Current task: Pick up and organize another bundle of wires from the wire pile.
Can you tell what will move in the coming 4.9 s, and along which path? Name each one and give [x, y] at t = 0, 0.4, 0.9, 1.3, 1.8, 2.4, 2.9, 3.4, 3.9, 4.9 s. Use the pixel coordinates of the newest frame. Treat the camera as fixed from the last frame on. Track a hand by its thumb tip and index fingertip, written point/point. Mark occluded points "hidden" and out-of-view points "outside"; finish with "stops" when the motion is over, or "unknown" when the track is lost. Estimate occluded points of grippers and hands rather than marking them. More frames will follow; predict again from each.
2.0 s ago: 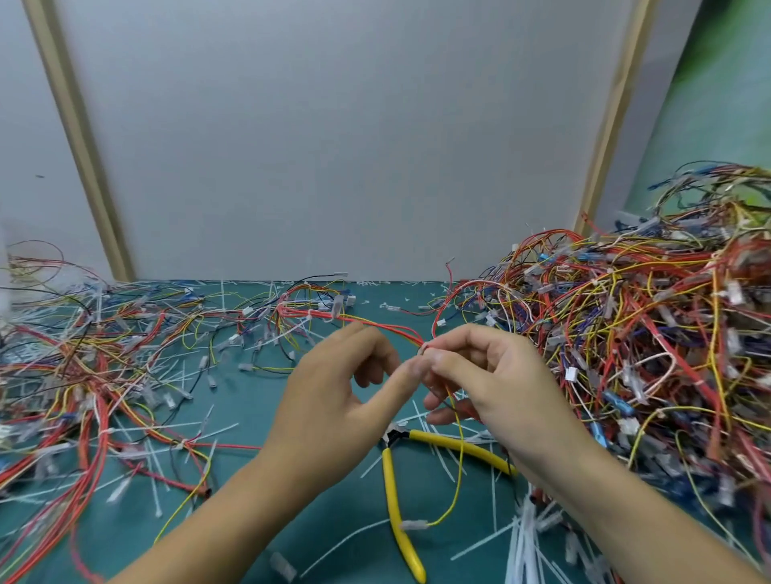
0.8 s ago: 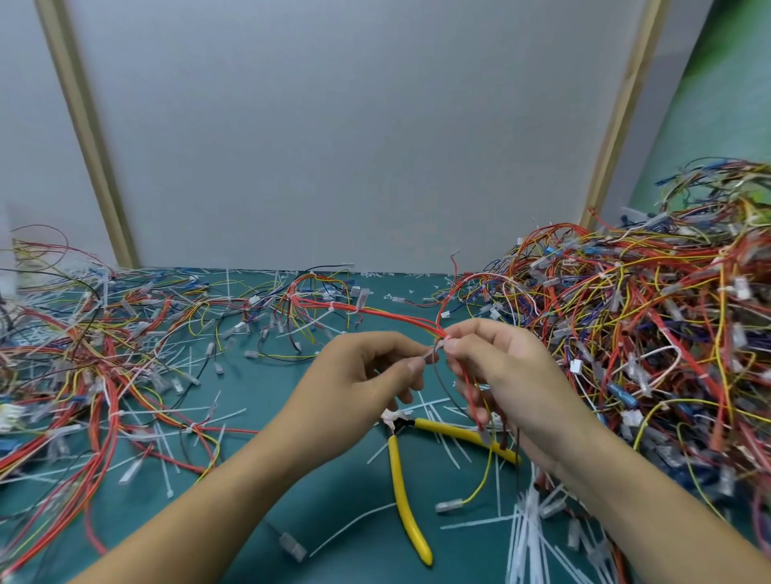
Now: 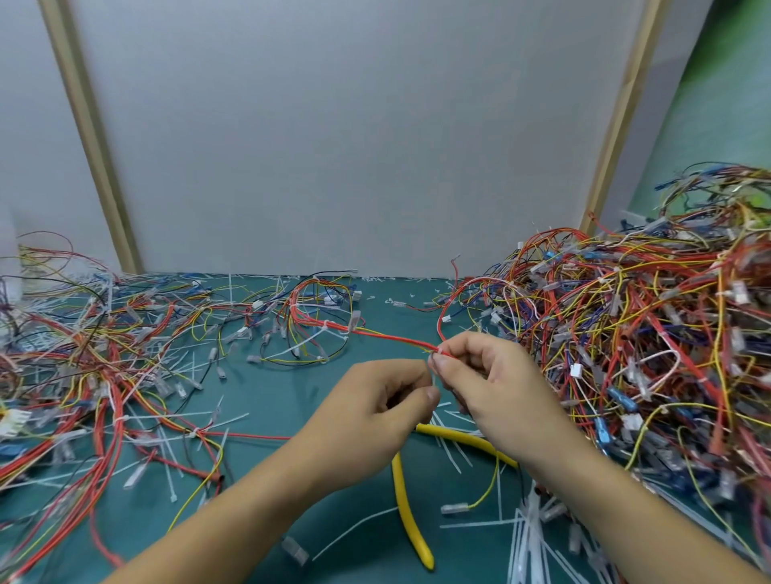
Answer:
red and yellow zip-tied wire bundle: [410, 341] [409, 342] [405, 346] [424, 406] [434, 420] [433, 419] [436, 420] [444, 430] [397, 426] [401, 448]
left hand: [436, 390]/[415, 417] [433, 392]/[408, 416] [335, 302]/[363, 314] [438, 369]/[432, 406] [426, 368]/[410, 418] [409, 366]/[379, 414] [410, 356]/[372, 407] [357, 316]/[370, 353] [390, 344]/[397, 355] [418, 392]/[409, 366]
right hand: [431, 354]/[430, 369] [432, 357]/[428, 372] [428, 369]/[441, 377] [430, 339]/[429, 357] [427, 353]/[422, 368] [415, 386]/[407, 374] [423, 385]/[400, 361] [422, 402]/[409, 374] [424, 373]/[419, 374] [420, 388]/[446, 414]

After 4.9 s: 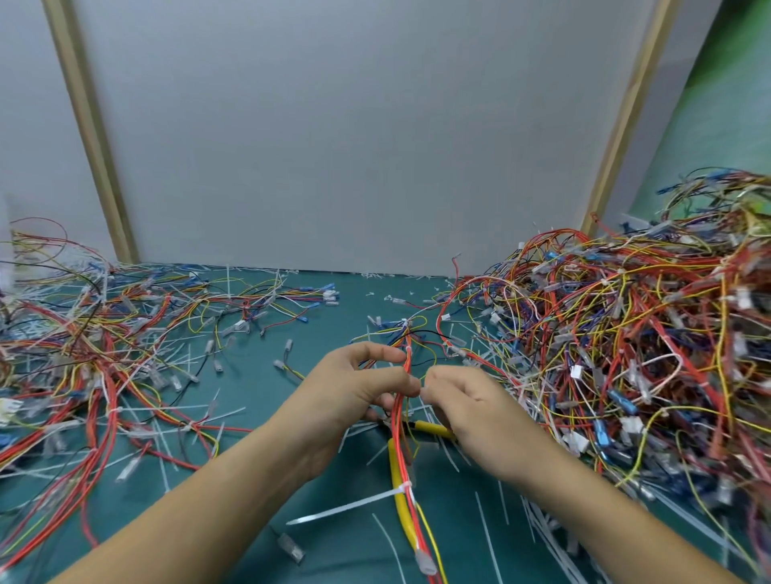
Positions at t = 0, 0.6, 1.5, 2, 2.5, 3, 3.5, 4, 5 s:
red and yellow zip-tied wire bundle: [400, 446] [403, 453] [418, 456] [446, 468] [445, 465] [454, 470] [462, 462] [447, 462] [447, 468]
left hand: [419, 390]/[410, 363] [418, 392]/[397, 356] [415, 381]/[411, 385] [418, 415]/[396, 414] [428, 405]/[407, 415] [420, 402]/[393, 421] [395, 366]/[393, 370] [422, 388]/[411, 349] [389, 341]/[390, 352]
right hand: [421, 386]/[447, 413] [434, 387]/[455, 413] [459, 337]/[460, 395] [433, 382]/[443, 404] [423, 401]/[429, 402] [435, 403]/[427, 395] [441, 398]/[437, 394] [415, 409]/[416, 389] [411, 417]/[414, 386]

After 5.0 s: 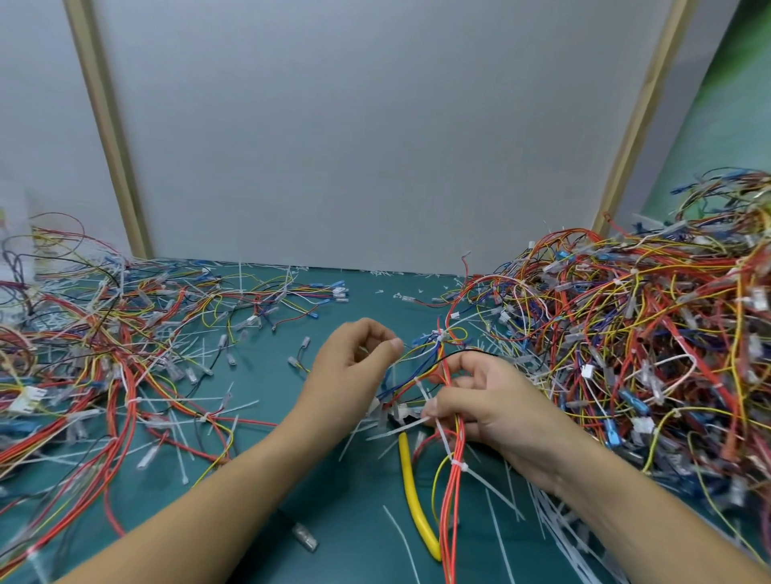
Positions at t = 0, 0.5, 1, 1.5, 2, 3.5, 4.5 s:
red and yellow zip-tied wire bundle: [457, 464] [437, 458] [428, 455] [416, 458] [429, 466] [442, 435] [523, 414]
left hand: [400, 338]/[401, 348] [412, 334]/[413, 344] [428, 341]/[429, 343] [424, 340]/[431, 337] [430, 336]/[404, 366] [383, 319]/[404, 365] [350, 310]/[372, 301]
right hand: [422, 413]/[425, 383] [424, 379]/[417, 385] [437, 361]/[442, 354] [416, 372]/[427, 360] [424, 379]/[441, 386] [464, 336]/[464, 337] [525, 302]/[531, 301]

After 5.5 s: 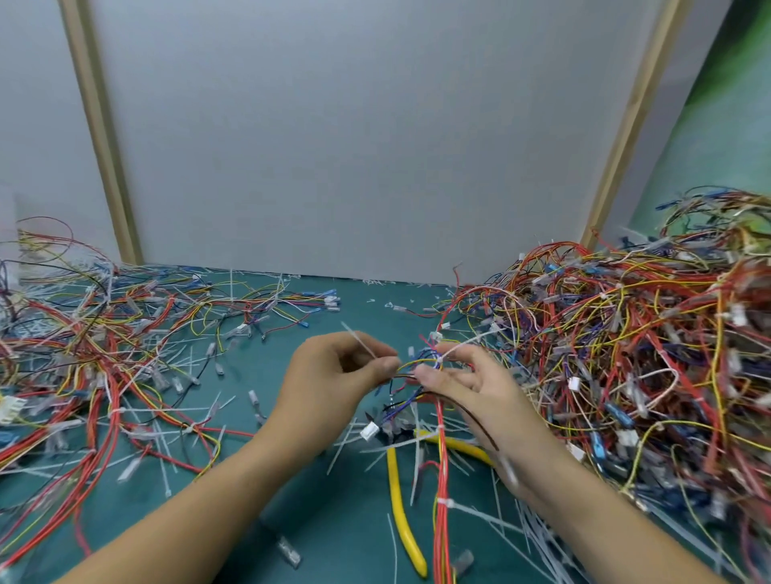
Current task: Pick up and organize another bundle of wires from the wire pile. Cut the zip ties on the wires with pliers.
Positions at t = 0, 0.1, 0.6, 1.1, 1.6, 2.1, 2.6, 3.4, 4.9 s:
red and yellow zip-tied wire bundle: [441, 440] [445, 444] [446, 461] [440, 461] [445, 469] [406, 312] [387, 385] [375, 321] [354, 288]
yellow-handled cutting pliers: [417, 464] [417, 464] [417, 464] [417, 464] [417, 464] [417, 464] [417, 464] [417, 464] [477, 368]
left hand: [394, 363]/[393, 368] [409, 368]/[412, 373] [424, 365]/[437, 364] [413, 355]/[430, 371] [425, 359]/[441, 359] [425, 360]/[419, 388] [342, 306]/[369, 324] [372, 325]/[400, 330] [356, 315]/[362, 315]
right hand: [416, 370]/[429, 347] [415, 376]/[430, 345] [408, 394]/[428, 334] [410, 393]/[424, 328] [414, 402]/[421, 338] [394, 210]/[399, 175] [370, 420]/[374, 454] [431, 338]/[425, 359] [494, 351]/[444, 360]

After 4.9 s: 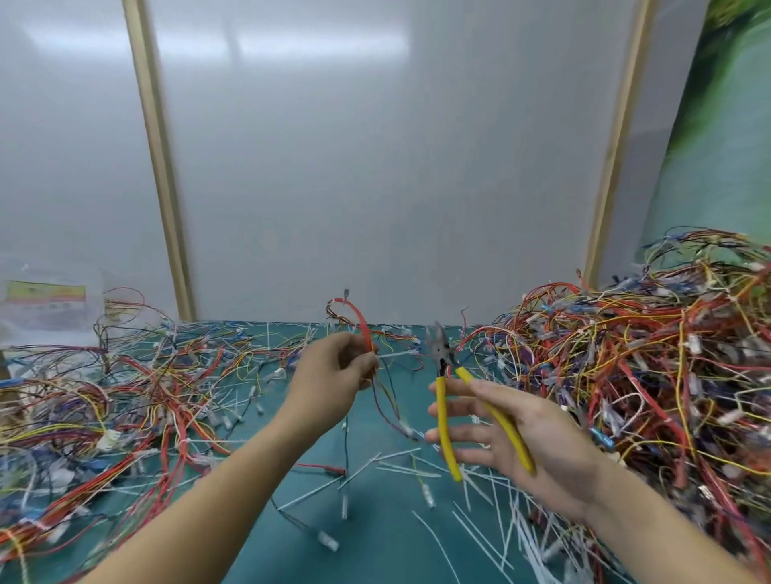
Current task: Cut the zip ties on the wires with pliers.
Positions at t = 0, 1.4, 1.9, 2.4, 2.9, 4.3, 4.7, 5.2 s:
red and yellow zip-tied wire bundle: [365, 335] [397, 368] [397, 371] [412, 389] [455, 447] [413, 441] [434, 457] [433, 444]
yellow-handled cutting pliers: [467, 397] [454, 443] [463, 443] [495, 400] [489, 404] [501, 414] [484, 421] [494, 409]
left hand: [368, 357]/[373, 356] [403, 390]/[412, 375] [400, 390]/[407, 376] [422, 418]/[420, 415] [458, 504]/[456, 503] [414, 402]/[403, 419] [440, 433]/[429, 452] [435, 434]/[428, 407]
right hand: [472, 381]/[436, 391] [452, 414]/[459, 463] [458, 418]/[454, 465] [464, 421]/[460, 405] [443, 447]/[451, 410] [465, 423]/[461, 406] [451, 445]/[451, 430] [462, 413]/[462, 408]

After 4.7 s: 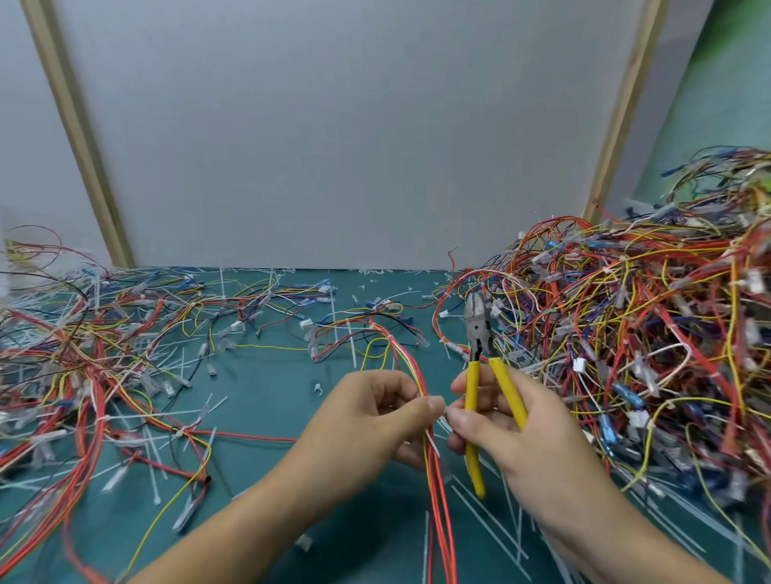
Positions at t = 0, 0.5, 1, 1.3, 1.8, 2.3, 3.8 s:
red and yellow zip-tied wire bundle: [430, 427] [431, 415] [403, 396] [409, 402] [412, 402] [424, 394] [398, 408]
yellow-handled cutting pliers: [488, 379] [505, 367] [461, 397] [461, 401] [462, 403] [507, 362] [514, 388]
left hand: [437, 398]/[424, 422] [433, 403]/[423, 368] [398, 369]/[396, 322] [403, 375]/[402, 329] [407, 379]/[407, 334] [417, 417]/[444, 383] [391, 349]/[390, 356]
right hand: [450, 412]/[452, 394] [469, 374]/[467, 369] [467, 394]/[464, 413] [461, 397]/[464, 420] [466, 391]/[471, 431] [470, 365]/[461, 359] [481, 380]/[462, 383]

